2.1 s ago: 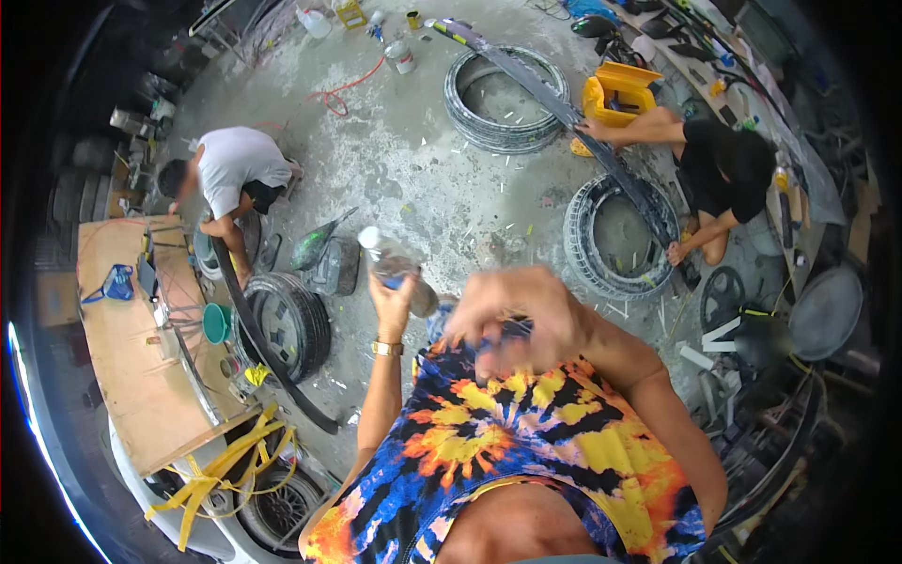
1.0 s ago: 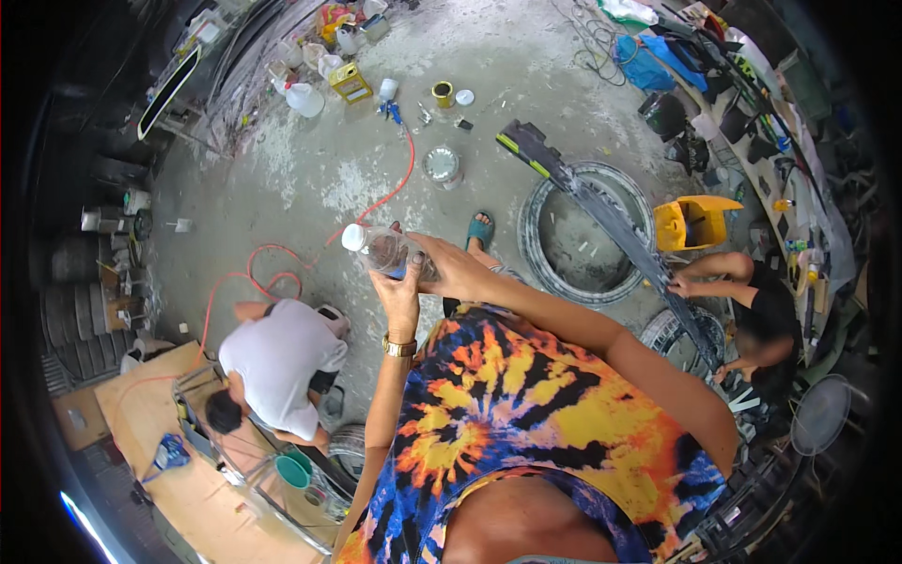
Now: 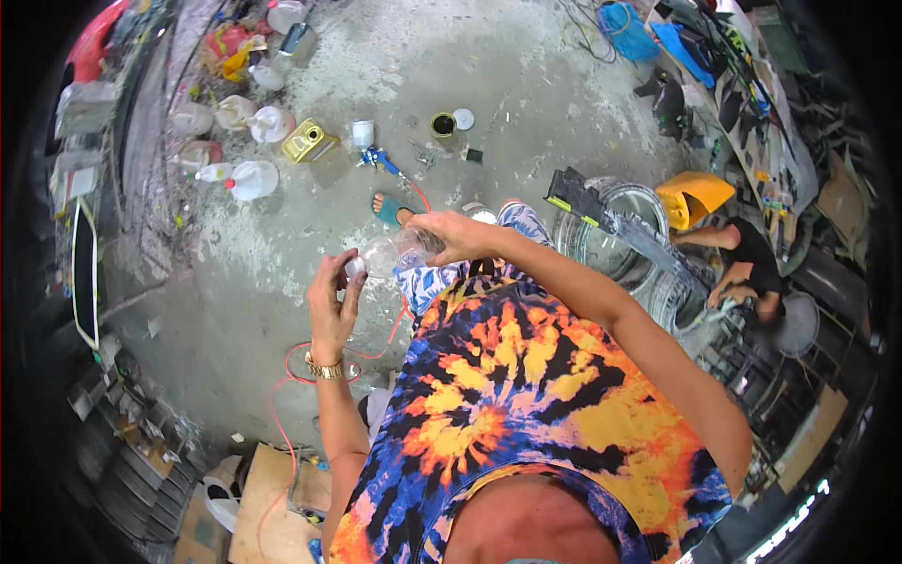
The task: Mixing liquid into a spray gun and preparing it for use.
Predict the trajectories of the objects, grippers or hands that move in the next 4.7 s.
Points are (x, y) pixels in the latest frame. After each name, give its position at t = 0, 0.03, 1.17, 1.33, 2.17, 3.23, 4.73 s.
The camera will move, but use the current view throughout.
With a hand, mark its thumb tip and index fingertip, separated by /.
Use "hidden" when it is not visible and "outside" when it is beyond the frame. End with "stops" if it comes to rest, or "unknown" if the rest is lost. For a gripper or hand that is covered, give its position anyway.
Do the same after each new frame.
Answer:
clear plastic bottle: (397, 252) (391, 241) (399, 89) (398, 91) (420, 127) (439, 68) (423, 138)
white bottle cap: (354, 266) (348, 256) (362, 94) (364, 96) (366, 112) (422, 117) (422, 117)
blue spray gun with white cup: (371, 151) (371, 151) (371, 151) (371, 151) (371, 151) (373, 150) (399, 177)
left hand: (362, 273)/(357, 253) (349, 258)/(346, 238) (383, 82)/(378, 78) (386, 83)/(378, 92) (394, 123)/(391, 122) (386, 147)/(371, 160) (406, 179)/(404, 181)
right hand: (433, 264)/(413, 232) (423, 253)/(404, 220) (419, 100)/(411, 87) (417, 100)/(410, 85) (441, 138)/(422, 134) (437, 88)/(436, 70) (444, 133)/(419, 123)

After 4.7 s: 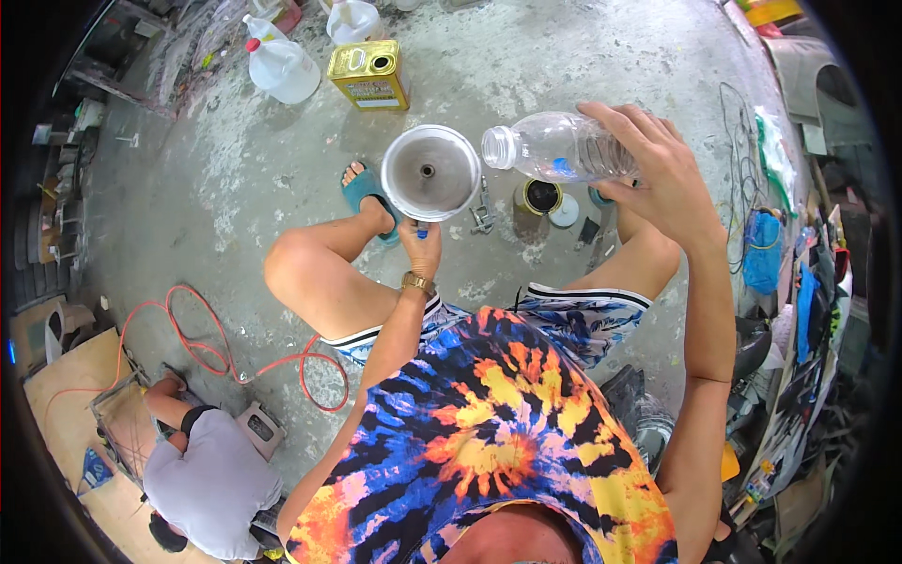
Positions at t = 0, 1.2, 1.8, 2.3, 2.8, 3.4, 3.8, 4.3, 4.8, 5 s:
clear plastic bottle: (564, 148) (739, 213) (722, 126) (689, 116) (679, 106) (695, 90) (694, 85) (648, 69) (574, 97) (567, 100)
blue spray gun with white cup: (427, 197) (523, 32) (480, 125) (468, 146) (475, 147) (472, 144) (473, 146) (452, 137) (406, 99) (404, 103)
left hand: (434, 207)/(430, 207) (533, 70)/(518, 57) (473, 140)/(466, 118) (462, 168)/(457, 148) (471, 169)/(465, 151) (471, 169)/(462, 151) (472, 170)/(463, 154) (459, 163)/(450, 149) (456, 112)/(448, 104) (459, 107)/(451, 101)
right hand: (608, 179)/(591, 106) (651, 224)/(686, 170) (668, 180)/(681, 110) (652, 166)/(643, 99) (657, 157)/(648, 98) (670, 151)/(656, 84) (666, 141)/(656, 83) (588, 141)/(594, 83) (545, 122)/(561, 104) (540, 126)/(559, 112)

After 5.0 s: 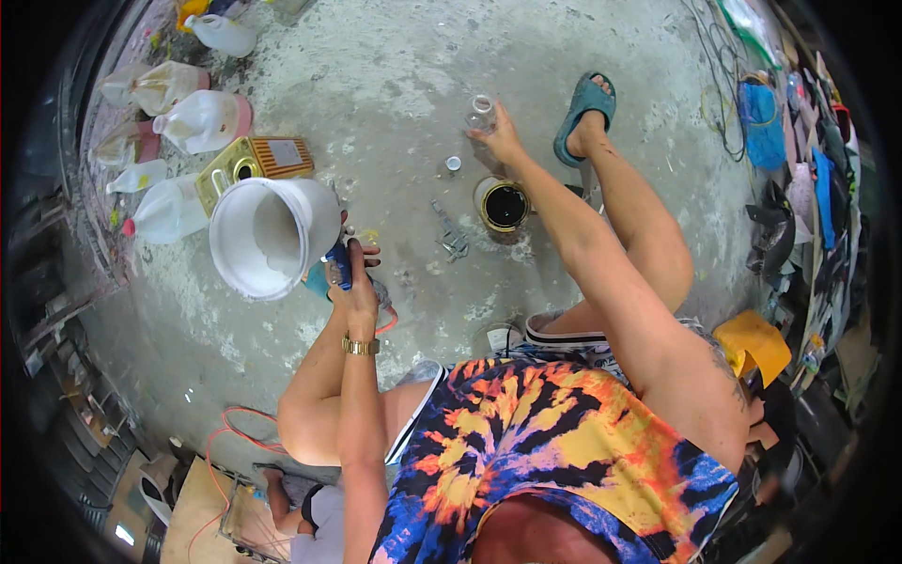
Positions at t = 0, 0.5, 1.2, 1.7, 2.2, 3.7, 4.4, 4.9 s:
white bottle cap: (454, 164) (447, 161) (505, 110) (521, 107) (485, 113) (489, 106) stops
blue spray gun with white cup: (303, 248) (309, 241) (332, 229) (354, 221) (343, 231) (344, 176) (346, 256) (319, 227)
left hand: (355, 236)/(345, 219) (364, 233)/(371, 237) (366, 243)/(366, 241) (371, 243)/(376, 245) (363, 246)/(366, 249) (371, 219)/(363, 206) (393, 288)/(389, 286) (370, 226)/(372, 244)
right hand: (469, 131)/(483, 100) (455, 165)/(458, 153) (497, 112)/(509, 105) (514, 119)/(517, 98) (487, 125)/(479, 103) (399, 243)/(393, 222) (553, 229)/(559, 212) (525, 204)/(535, 170)

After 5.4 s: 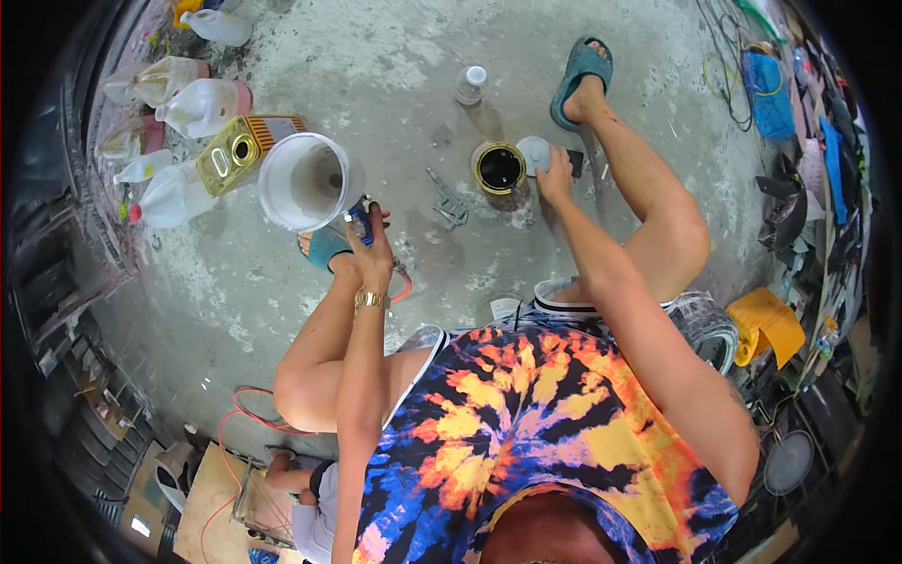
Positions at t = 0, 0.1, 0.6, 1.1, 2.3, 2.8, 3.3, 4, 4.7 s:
blue spray gun with white cup: (331, 197) (336, 191) (396, 201) (412, 210) (441, 212) (439, 203) (455, 199) stops
left hand: (375, 201)/(375, 204) (380, 201)/(377, 201) (411, 224)/(391, 219) (420, 237)/(400, 216) (447, 242)/(417, 215) (445, 245)/(414, 213) (379, 182)/(356, 159) (253, 83)/(254, 88) (46, 168)/(66, 172)
right hand: (537, 169)/(552, 143) (548, 161)/(562, 139) (493, 194)/(490, 183) (440, 225)/(419, 161) (479, 221)/(453, 170) (475, 213)/(464, 153) (637, 236)/(682, 194) (601, 97)/(597, 73) (658, 391)/(656, 379)

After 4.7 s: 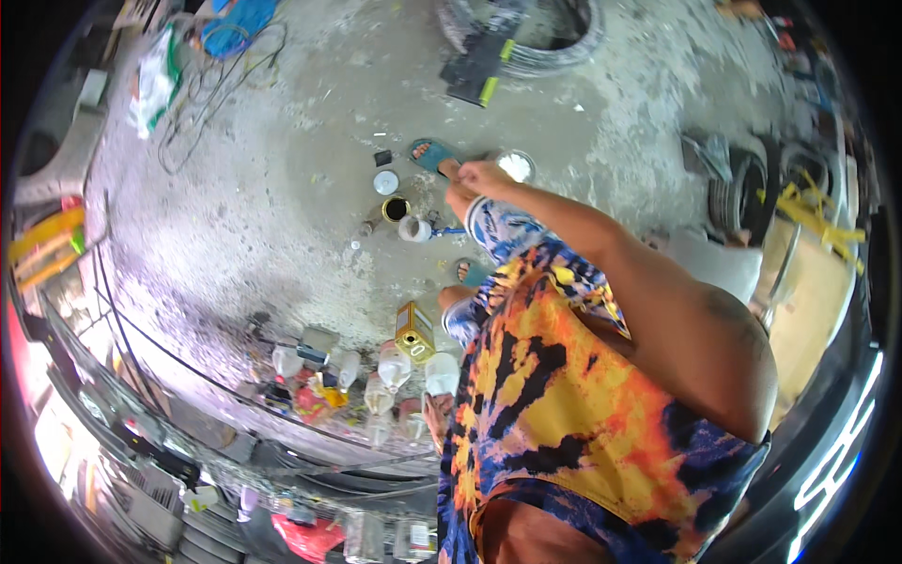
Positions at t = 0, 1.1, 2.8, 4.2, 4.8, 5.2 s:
left hand: (392, 392)/(397, 390) (565, 223)/(560, 244) outside unknown
right hand: (462, 182)/(462, 175) (682, 262)/(677, 262) (779, 74)/(776, 74) unknown

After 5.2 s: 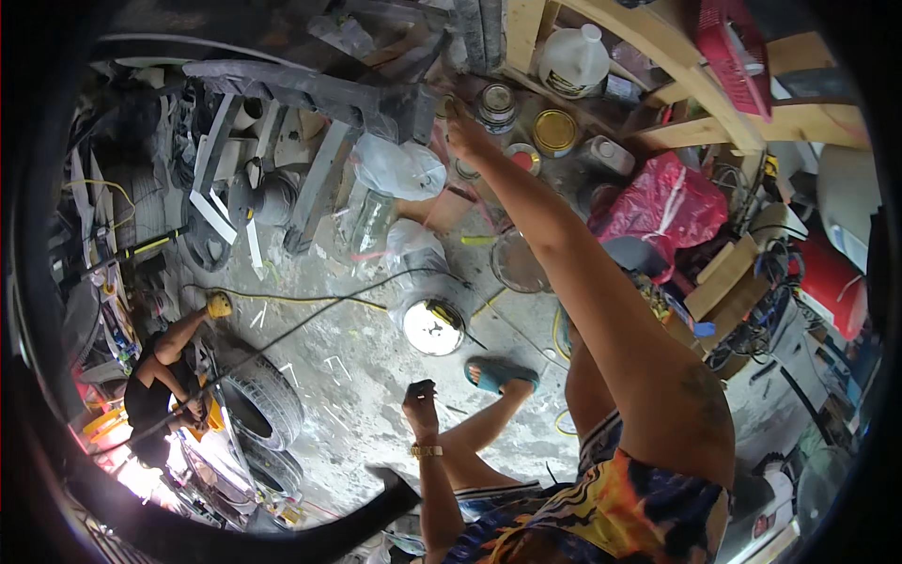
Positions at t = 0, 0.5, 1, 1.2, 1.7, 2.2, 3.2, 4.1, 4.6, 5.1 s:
small can with gold lid: (445, 110) (461, 132) (480, 159) (529, 211) (666, 447) (415, 554) (301, 556) (290, 563) (283, 557) (279, 549)
screwdriver with black and yellow handle: (445, 317) (445, 317) (461, 306) (455, 346) (480, 515) outside hidden (345, 560) (293, 553) (286, 545)
left hand: (438, 378)/(441, 376) (447, 348)/(447, 349) (456, 308)/(446, 316) (440, 361)/(434, 365) (494, 528)/(484, 515) outside outside (344, 560)/(344, 558) (292, 550)/(290, 551) (284, 542)/(282, 542)
right hand: (460, 125)/(462, 100) (454, 121)/(453, 102) (465, 172)/(466, 135) (509, 226)/(524, 167) (686, 412)/(727, 376) outside (308, 549)/(296, 543) (296, 557)/(291, 555) (291, 552)/(286, 550) (278, 547)/(276, 544)

